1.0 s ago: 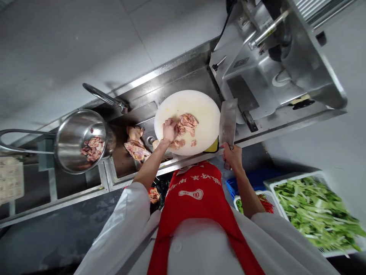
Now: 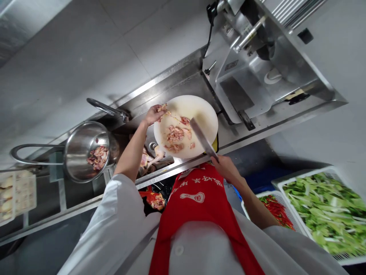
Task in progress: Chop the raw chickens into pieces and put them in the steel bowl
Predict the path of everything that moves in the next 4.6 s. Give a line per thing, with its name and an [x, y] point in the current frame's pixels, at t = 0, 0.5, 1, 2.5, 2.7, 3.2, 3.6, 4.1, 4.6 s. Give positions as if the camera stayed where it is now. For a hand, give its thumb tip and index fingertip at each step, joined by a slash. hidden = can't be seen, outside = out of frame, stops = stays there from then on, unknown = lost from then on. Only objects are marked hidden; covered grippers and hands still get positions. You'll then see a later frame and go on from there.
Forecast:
steel cleaver: [202, 137] [180, 139] [187, 134] [166, 138] [156, 120] [178, 129] [172, 130] [163, 132] [167, 121]
strip of raw chicken: [164, 109] [150, 96] [170, 144] [156, 152] [156, 152] [161, 145] [168, 143] [166, 147] [169, 147]
left hand: [167, 112]/[164, 112] [148, 96]/[148, 98] [173, 148]/[173, 141] [149, 177]/[150, 177] [148, 177]/[150, 177] [167, 150]/[165, 145] [168, 148]/[169, 148] [168, 147]/[169, 147] [159, 147]/[159, 147]
right hand: [212, 157]/[212, 163] [190, 152]/[191, 152] [197, 147]/[199, 149] [175, 148]/[180, 150] [168, 144]/[173, 145] [186, 142]/[190, 146] unknown

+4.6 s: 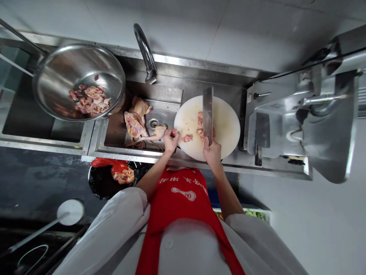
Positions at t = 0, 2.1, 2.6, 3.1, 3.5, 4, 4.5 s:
steel cleaver: [208, 115] [227, 106] [206, 119] [192, 128] [201, 124] [187, 129] [236, 142]
pile of chopped chicken pieces: [202, 125] [202, 125] [202, 125] [202, 125] [202, 125] [202, 125] [208, 133]
left hand: [177, 132]/[177, 132] [184, 135]/[182, 135] [188, 141]/[190, 139] [174, 140]/[175, 139] [170, 139]/[171, 139] [185, 143]/[185, 140] [194, 132]/[194, 127]
right hand: [206, 138]/[203, 141] [222, 138]/[218, 138] unknown

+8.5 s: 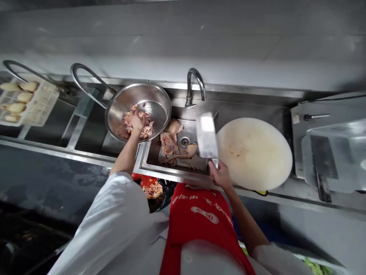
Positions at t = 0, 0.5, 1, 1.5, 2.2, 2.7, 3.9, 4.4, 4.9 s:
steel cleaver: hidden [252, 166] [250, 168] [270, 166] [259, 155] [278, 151] [270, 148] [258, 163] [276, 141]
raw chicken leg with foot: [188, 152] [188, 153] [188, 154] [199, 142] [216, 154] [219, 155] stops

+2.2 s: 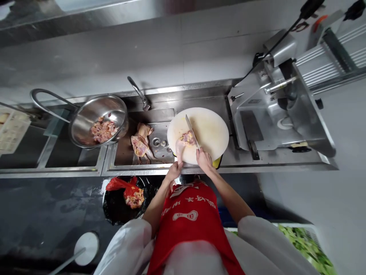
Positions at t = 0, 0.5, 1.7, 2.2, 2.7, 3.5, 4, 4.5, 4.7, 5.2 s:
steel cleaver: [192, 132] [195, 124] [191, 123] [197, 140] [195, 117] [190, 123] [190, 137] [186, 138] [198, 77] [193, 130]
right hand: [198, 150]/[200, 152] [202, 145]/[205, 146] [199, 141]/[202, 142] [204, 153]/[206, 156] [199, 141]/[202, 142] [198, 143]/[202, 143] [197, 151]/[198, 153] [192, 151]/[196, 153] [194, 133]/[199, 130] [200, 143]/[201, 148]

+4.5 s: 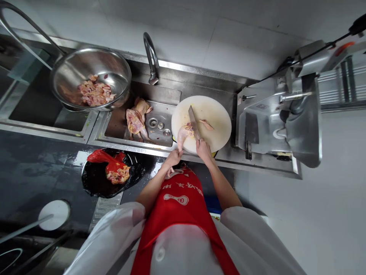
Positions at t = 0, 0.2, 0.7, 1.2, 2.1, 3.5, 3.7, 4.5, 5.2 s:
steel cleaver: [194, 124] [243, 55] [203, 117] [197, 130] [195, 119] hidden [210, 111] [191, 123] [202, 91]
left hand: [183, 151]/[181, 153] [183, 151]/[181, 153] [181, 150]/[179, 152] [182, 154]/[180, 155] [178, 159]/[178, 162] [173, 156]/[172, 161] stops
right hand: [198, 138]/[199, 141] [215, 118]/[216, 116] [206, 132]/[205, 136] [201, 145]/[201, 147] [195, 137]/[194, 138] unknown

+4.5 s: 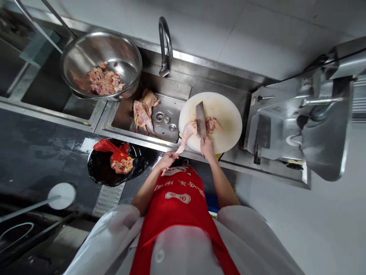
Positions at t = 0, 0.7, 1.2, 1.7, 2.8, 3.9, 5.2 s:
steel cleaver: [201, 121] [218, 87] [206, 116] [288, 78] [276, 69] [212, 119] [204, 115]
right hand: [206, 134]/[206, 133] [210, 121]/[210, 119] [205, 139]/[205, 138] [216, 126]/[211, 123] [220, 125]/[220, 118] [213, 135]/[212, 137] [205, 135]/[205, 133]

